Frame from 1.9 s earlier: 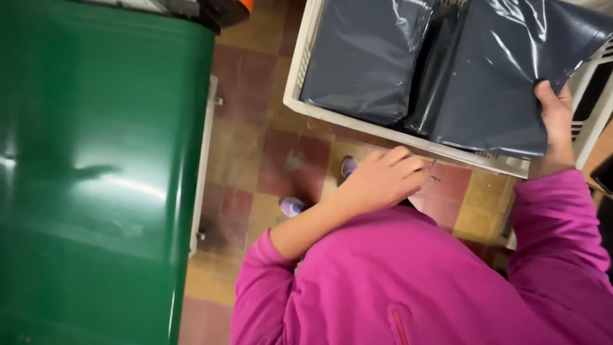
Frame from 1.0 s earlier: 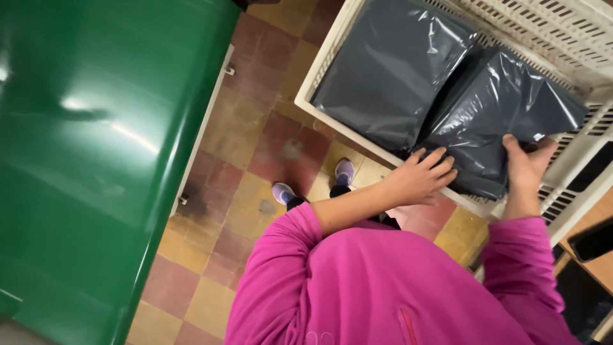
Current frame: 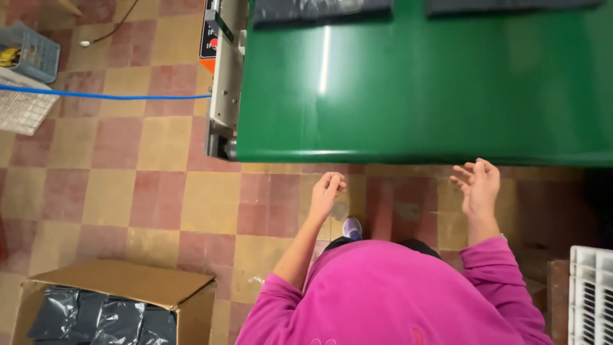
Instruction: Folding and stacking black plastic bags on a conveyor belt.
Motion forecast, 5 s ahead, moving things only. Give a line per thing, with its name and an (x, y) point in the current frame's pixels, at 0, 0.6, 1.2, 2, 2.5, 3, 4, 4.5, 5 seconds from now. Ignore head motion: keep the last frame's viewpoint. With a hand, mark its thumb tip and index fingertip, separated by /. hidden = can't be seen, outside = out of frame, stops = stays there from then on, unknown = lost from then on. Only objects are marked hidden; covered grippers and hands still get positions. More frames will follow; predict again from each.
narrow stack of black plastic bags: (324, 10) (319, 66) (331, 32) outside (333, 38) (332, 28) (366, 51) (366, 63) (383, 44)
wide stack of black plastic bags: (512, 6) (509, 73) (512, 4) (485, 54) (485, 54) (485, 54) (485, 54) (485, 54) (508, 20)
left hand: (338, 176)/(343, 178) (309, 165)/(323, 169) outside (283, 71)/(269, 64) (338, 28)/(332, 15) (264, 23)/(296, 29) (337, 112)/(333, 115) (321, 67)/(309, 67) outside
right hand: (480, 161)/(480, 157) (507, 155)/(503, 150) outside/(449, 2) (416, 47)/(428, 29) outside (401, 24)/(399, 18) (350, 126)/(342, 112) (387, 111)/(380, 113) (496, 9)/(489, 10)

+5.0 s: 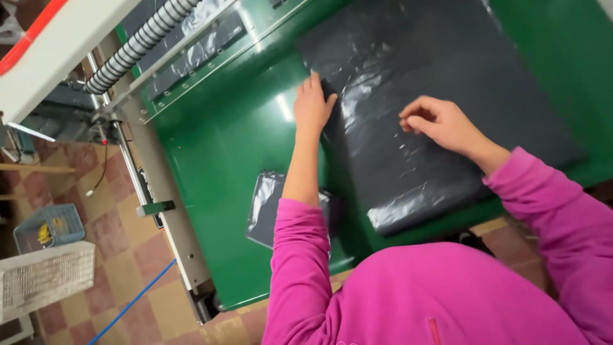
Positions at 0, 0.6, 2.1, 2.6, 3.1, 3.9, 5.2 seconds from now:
wide stack of black plastic bags: (431, 105) (440, 103) (432, 144) (473, 131) (475, 142) (313, 188) outside
left hand: (334, 97)/(314, 74) (332, 72)/(324, 66) (384, 223)/(371, 209) (418, 114)/(414, 144) (429, 120)/(412, 114) (268, 185)/(255, 184) outside
right hand: (410, 119)/(404, 117) (451, 10)/outside (474, 189)/(462, 167) (473, 203)/(468, 207) (503, 177)/(484, 173) (336, 224)/(339, 202) outside

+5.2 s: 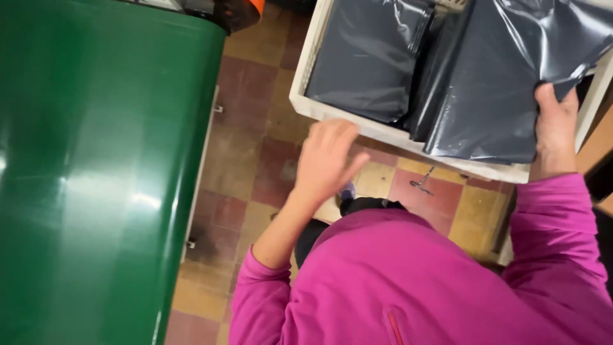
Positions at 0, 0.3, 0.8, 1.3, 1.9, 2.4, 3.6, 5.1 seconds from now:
wide stack of black plastic bags: (508, 77) (510, 74) (531, 78) hidden hidden hidden hidden hidden
narrow stack of black plastic bags: hidden hidden hidden hidden hidden outside (83, 218) (120, 188)
wide stack of black plastic bags: hidden hidden hidden hidden hidden (19, 44) (176, 63) (252, 82)
left hand: (365, 157)/(355, 129) (416, 182)/(420, 160) (458, 185)/(471, 151) (247, 237)/(244, 231) (194, 278)/(193, 272) (198, 263)/(200, 258) (50, 242)/(60, 233) (102, 242)/(100, 246)
right hand: (540, 84)/(553, 61) (540, 82)/(546, 68) (569, 91)/(597, 74) (298, 142)/(294, 121) (247, 136)/(250, 123) (251, 128)/(255, 129) (110, 14)/(107, 25) (96, 120)/(84, 111)

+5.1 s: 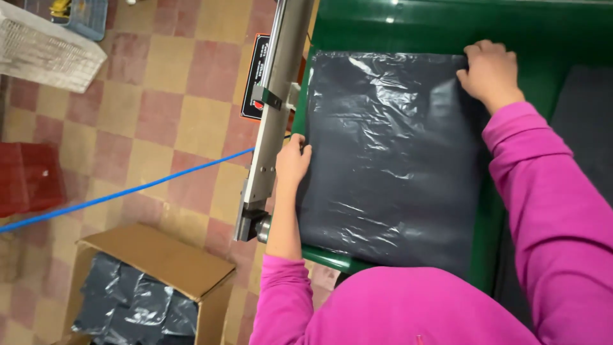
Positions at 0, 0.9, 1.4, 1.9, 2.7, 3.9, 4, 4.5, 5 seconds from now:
narrow stack of black plastic bags: (391, 158) (387, 212) (394, 223) (395, 223) (363, 199) stops
wide stack of black plastic bags: (579, 134) (579, 134) (579, 134) (579, 134) (579, 220) (569, 197) (548, 196) (578, 231) (569, 239)
left hand: (310, 146)/(303, 141) (288, 134)/(319, 140) (323, 249)/(327, 235) (357, 186)/(356, 203) (492, 155)/(490, 120) (564, 98)/(561, 67) (600, 164)/(585, 133) (474, 146)/(494, 158) (465, 276)/(471, 266)
right hand: (461, 73)/(471, 54) (431, 256)/(431, 259) (386, 277)/(382, 252) (380, 267)/(375, 257) (580, 193)/(577, 178) outside outside outside (524, 307)/(541, 280)

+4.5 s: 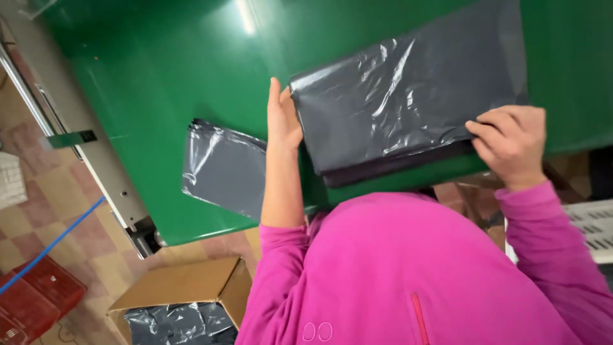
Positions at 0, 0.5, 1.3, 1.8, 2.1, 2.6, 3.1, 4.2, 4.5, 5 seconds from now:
wide stack of black plastic bags: (410, 96) (404, 100) (452, 103) (460, 171) (260, 161) (260, 160) (418, 264) outside (598, 326) hidden
left hand: (272, 79)/(309, 75) (349, 191)/(345, 180) (405, 82)/(388, 79) (358, 226)/(346, 214) (184, 176)/(177, 174) (215, 145)/(202, 137) (382, 279)/(409, 292) (512, 234)/(541, 226) (347, 250)/(349, 239) (240, 258)/(243, 254)
right hand: (474, 133)/(470, 128) (392, 193)/(383, 165) (475, 160)/(467, 167) (444, 188)/(453, 163) (293, 199)/(294, 180) (275, 181)/(295, 148) (436, 250)/(451, 229) outside (509, 259)/(530, 246) (378, 186)/(377, 182)

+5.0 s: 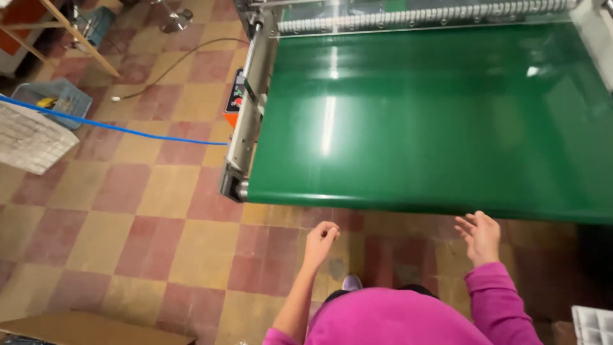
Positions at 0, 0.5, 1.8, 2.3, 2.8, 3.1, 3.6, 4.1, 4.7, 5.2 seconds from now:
narrow stack of black plastic bags: hidden (320, 52) (349, 100) (353, 85) (354, 87) (349, 84) (350, 121) (352, 113) (366, 122) (381, 147)
wide stack of black plastic bags: hidden (458, 52) (488, 111) (473, 103) stops
left hand: (335, 228)/(337, 228) (326, 222)/(325, 221) (326, 90)/(327, 90) (302, 111)/(287, 107) (294, 131)/(282, 128) (355, 88)/(347, 74) (350, 93)/(348, 88) (280, 82)/(306, 93) (307, 160)/(310, 148) (346, 120)/(347, 141)
right hand: (478, 209)/(475, 210) (474, 211)/(469, 216) (553, 84)/(536, 85) (405, 134)/(398, 138) (408, 142)/(406, 147) (395, 61)/(398, 50) (389, 85)/(392, 77) (385, 113)/(390, 112) (387, 147)/(385, 139) (375, 192)/(373, 188)

